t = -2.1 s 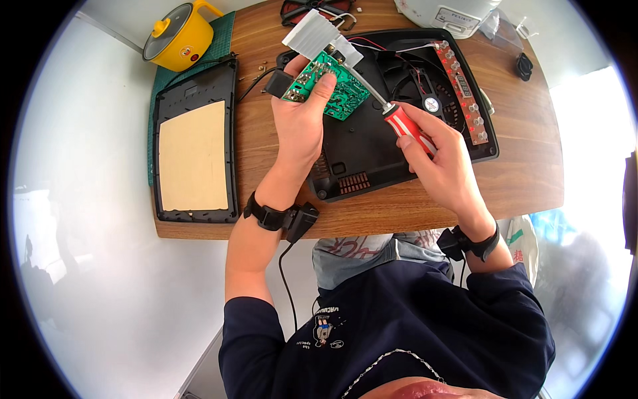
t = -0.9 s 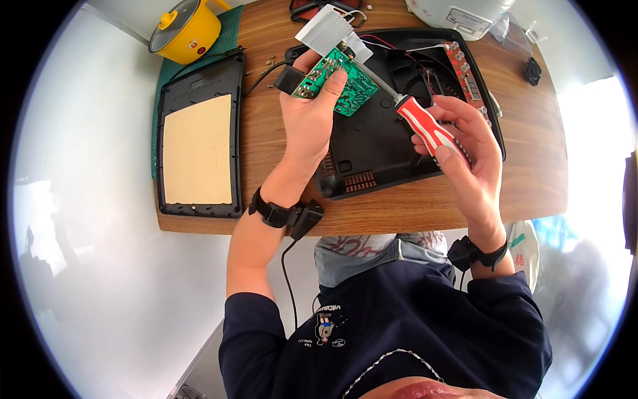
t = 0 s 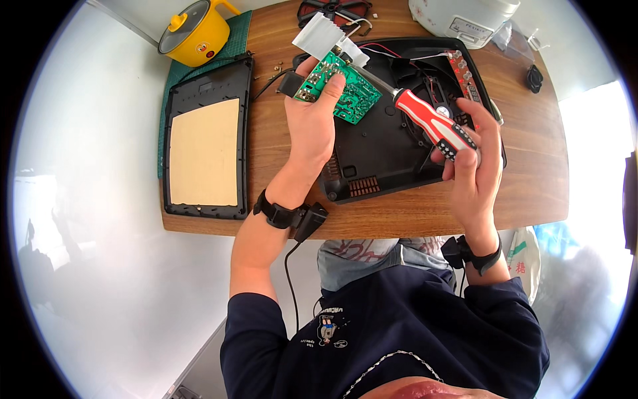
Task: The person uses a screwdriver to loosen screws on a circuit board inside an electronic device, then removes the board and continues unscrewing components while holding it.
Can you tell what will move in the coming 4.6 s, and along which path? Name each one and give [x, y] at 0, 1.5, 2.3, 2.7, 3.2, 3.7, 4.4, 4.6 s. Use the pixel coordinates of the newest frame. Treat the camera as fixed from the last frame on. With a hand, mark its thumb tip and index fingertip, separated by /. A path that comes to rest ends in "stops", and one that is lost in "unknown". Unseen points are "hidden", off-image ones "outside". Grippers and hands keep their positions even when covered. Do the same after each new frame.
green circuit board with silver heatsink: [337, 78] [340, 82] [352, 90] [354, 92] [360, 91] [358, 90] [364, 97] [365, 95]
screwdriver with stars-and-stripes handle: [417, 109] [453, 125] [419, 94] [421, 96] [418, 100] [420, 103] [426, 103] [426, 105]
left hand: [341, 77]/[329, 55] [346, 82]/[335, 60] [367, 96]/[351, 68] [369, 100]/[352, 68] [374, 104]/[363, 68] [374, 100]/[358, 71] [379, 108]/[372, 70] [379, 107]/[373, 71]
right hand: [444, 146]/[466, 105] [411, 127]/[420, 133] [383, 84]/[381, 86] [383, 88]/[383, 89] [386, 93]/[392, 94] stops

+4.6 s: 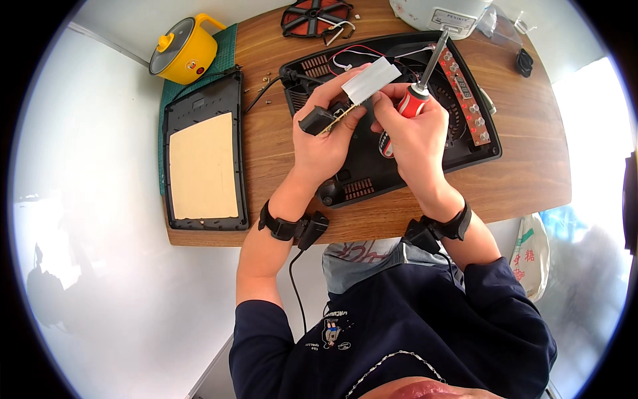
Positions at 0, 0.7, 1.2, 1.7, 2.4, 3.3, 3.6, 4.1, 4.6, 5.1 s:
green circuit board with silver heatsink: [351, 99] [346, 93] [345, 94] [317, 81] [317, 85] [317, 89] [318, 89] [318, 89] [323, 86] [324, 85]
screwdriver with stars-and-stripes handle: [413, 102] [414, 104] [416, 101] [402, 106] [396, 110] [398, 112] [399, 112] [406, 109] [412, 93] [413, 98]
left hand: [366, 109]/[355, 74] [361, 105]/[345, 76] [361, 103]/[343, 75] [322, 79]/[309, 61] [325, 84]/[311, 65] [326, 85]/[313, 65] [327, 87]/[314, 66] [331, 87]/[315, 66] [336, 86]/[318, 65] [336, 86]/[319, 67]
right hand: [374, 96]/[375, 98] [379, 100]/[380, 94] [376, 97]/[378, 87] [411, 127]/[406, 85] [403, 123]/[403, 102] [404, 126]/[406, 105] [405, 126]/[407, 106] [428, 131]/[446, 97] [473, 130]/[463, 99] [455, 127]/[465, 95]

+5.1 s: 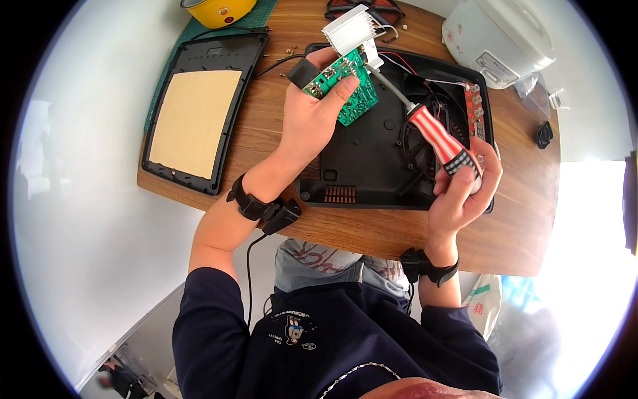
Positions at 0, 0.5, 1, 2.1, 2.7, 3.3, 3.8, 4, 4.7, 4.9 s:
small metal screw: hidden hidden hidden hidden hidden [372, 63] [370, 62] [369, 63] [355, 73] [355, 73]
left hand: [356, 80]/[347, 56] [362, 81]/[351, 55] [353, 75]/[344, 52] [350, 74]/[342, 49] [349, 72]/[342, 52] [342, 75]/[333, 53] [336, 73]/[319, 42] [334, 74]/[294, 35] [350, 76]/[350, 66] [349, 75]/[347, 68]
right hand: [458, 166]/[478, 140] [458, 163]/[495, 139] [455, 154]/[481, 127] [431, 145]/[446, 126] [435, 146]/[448, 128] [440, 144]/[451, 128] [441, 143]/[451, 128] [440, 144]/[450, 128] stops

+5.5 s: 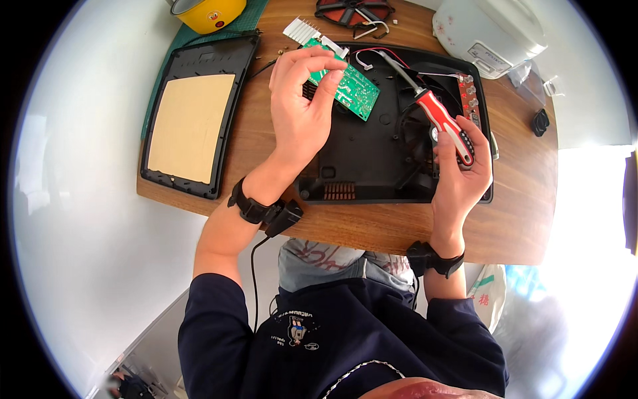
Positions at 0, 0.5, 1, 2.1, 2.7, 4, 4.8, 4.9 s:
small metal screw: hidden hidden [376, 61] [352, 70] hidden hidden hidden hidden
left hand: [339, 71]/[337, 67] [342, 72]/[341, 67] [342, 73]/[337, 60] [346, 77]/[341, 67] [235, 57]/[233, 53] [266, 84]/[268, 80] [264, 63]/[271, 57] [274, 58]/[278, 51]
right hand: [442, 133]/[457, 121] [426, 129]/[441, 114] [446, 132]/[463, 121] [438, 144]/[458, 128] [457, 135]/[470, 123] [451, 135]/[464, 125] stops

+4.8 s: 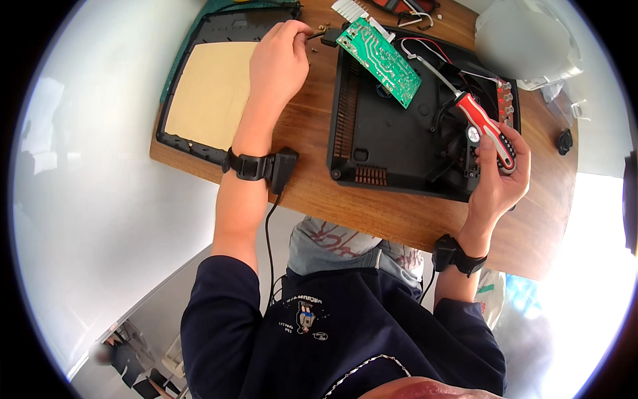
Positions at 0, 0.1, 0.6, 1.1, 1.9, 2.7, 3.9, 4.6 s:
screwdriver with stars-and-stripes handle: [473, 111] [472, 110] [476, 90] [441, 26] [453, 36] [448, 36] [449, 44] [449, 44]
left hand: [302, 35]/[309, 30] [315, 31]/[319, 25] [352, 43]/[342, 32] [340, 49]/[333, 29] [354, 54]/[335, 20] [354, 54]/[333, 15] stops
right hand: [485, 134]/[499, 126] [484, 133]/[499, 125] [496, 115]/[509, 103] [467, 38]/[487, 30] [475, 50]/[493, 33] [467, 57]/[483, 36] [462, 70]/[487, 45] [468, 57]/[491, 44]

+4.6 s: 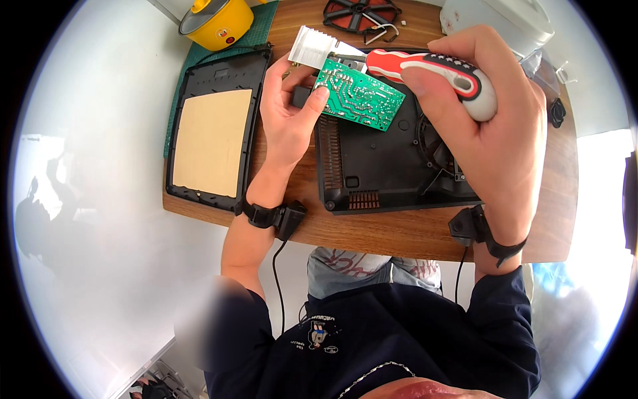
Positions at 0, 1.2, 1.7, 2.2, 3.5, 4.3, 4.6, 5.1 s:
screwdriver with stars-and-stripes handle: [393, 65] [403, 68] [387, 73] [388, 65] [381, 71] [389, 61] [385, 60] [383, 55]
left hand: [328, 91]/[300, 53] [328, 95]/[295, 57] [321, 91]/[290, 56] [314, 89]/[287, 55] stops
right hand: [414, 73]/[436, 49] [427, 89]/[435, 60] [424, 116]/[413, 78] [416, 80]/[422, 38] [415, 72]/outside [401, 61]/[436, 15] [403, 82]/[438, 18] [405, 64]/outside

